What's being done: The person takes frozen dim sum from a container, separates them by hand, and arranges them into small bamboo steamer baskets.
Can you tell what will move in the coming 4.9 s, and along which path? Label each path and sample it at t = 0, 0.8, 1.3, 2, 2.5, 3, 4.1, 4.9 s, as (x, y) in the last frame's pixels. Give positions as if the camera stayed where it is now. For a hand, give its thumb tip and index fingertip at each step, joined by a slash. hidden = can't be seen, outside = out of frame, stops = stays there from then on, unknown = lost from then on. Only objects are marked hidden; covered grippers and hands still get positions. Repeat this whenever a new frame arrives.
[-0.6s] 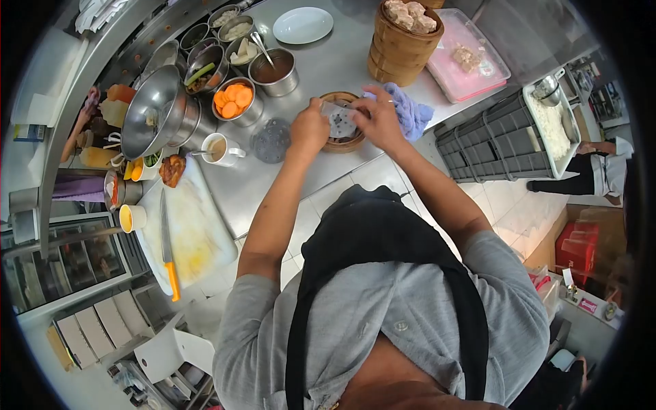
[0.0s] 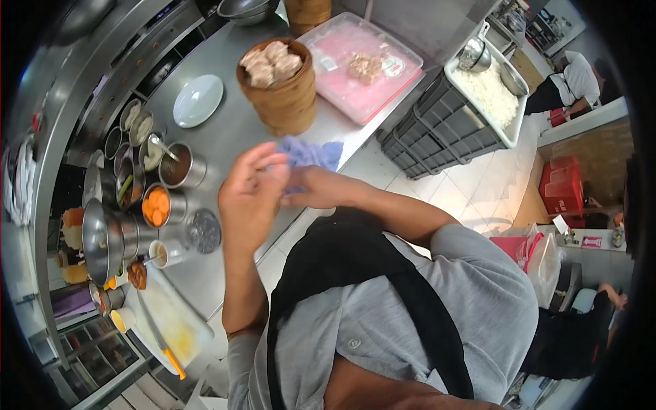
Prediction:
frozen dim sum piece: hidden hidden hidden (368, 66) (364, 67) (378, 62) (233, 215) (232, 207)
frozen dim sum piece: hidden hidden hidden (366, 56) (367, 58) (373, 53) (254, 181) (234, 189)
stuck-together pair of frozen dim sum: (364, 69) (378, 58) (382, 67) (384, 69) (385, 70) hidden (334, 78) (350, 70)
left hand: (284, 169)/(271, 144) (389, 60)/(360, 34) (385, 64)/(376, 61) (386, 61)/(376, 59) (378, 67)/(373, 68) (393, 62)/(370, 43) (238, 216)/(218, 208) (350, 102)/(336, 87)
right hand: (286, 205)/(280, 189) (375, 39)/(365, 54) (371, 45)/(371, 59) (374, 39)/(367, 50) (370, 48)/(366, 60) (379, 38)/(365, 43) (256, 191)/(240, 184) (355, 75)/(348, 59)

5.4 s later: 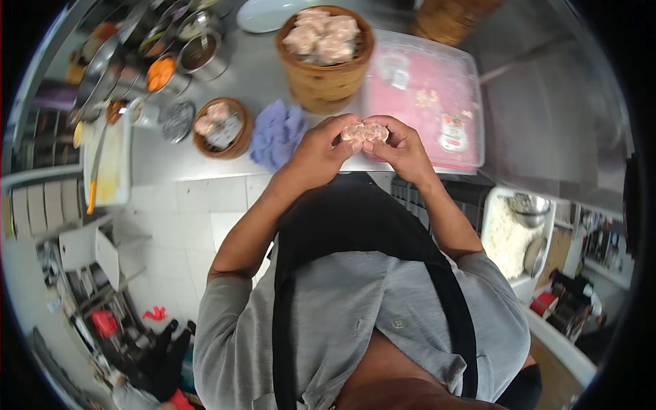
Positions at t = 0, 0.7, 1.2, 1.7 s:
stuck-together pair of frozen dim sum: (365, 133) (214, 144) (202, 137) (198, 139)
left hand: (354, 144)/(353, 119) (226, 151)/(224, 139) (211, 145)/(214, 133) (207, 142)/(214, 135)
right hand: (366, 144)/(363, 124) (236, 146)/(229, 133) (225, 141)/(220, 127) (221, 147)/(208, 126)

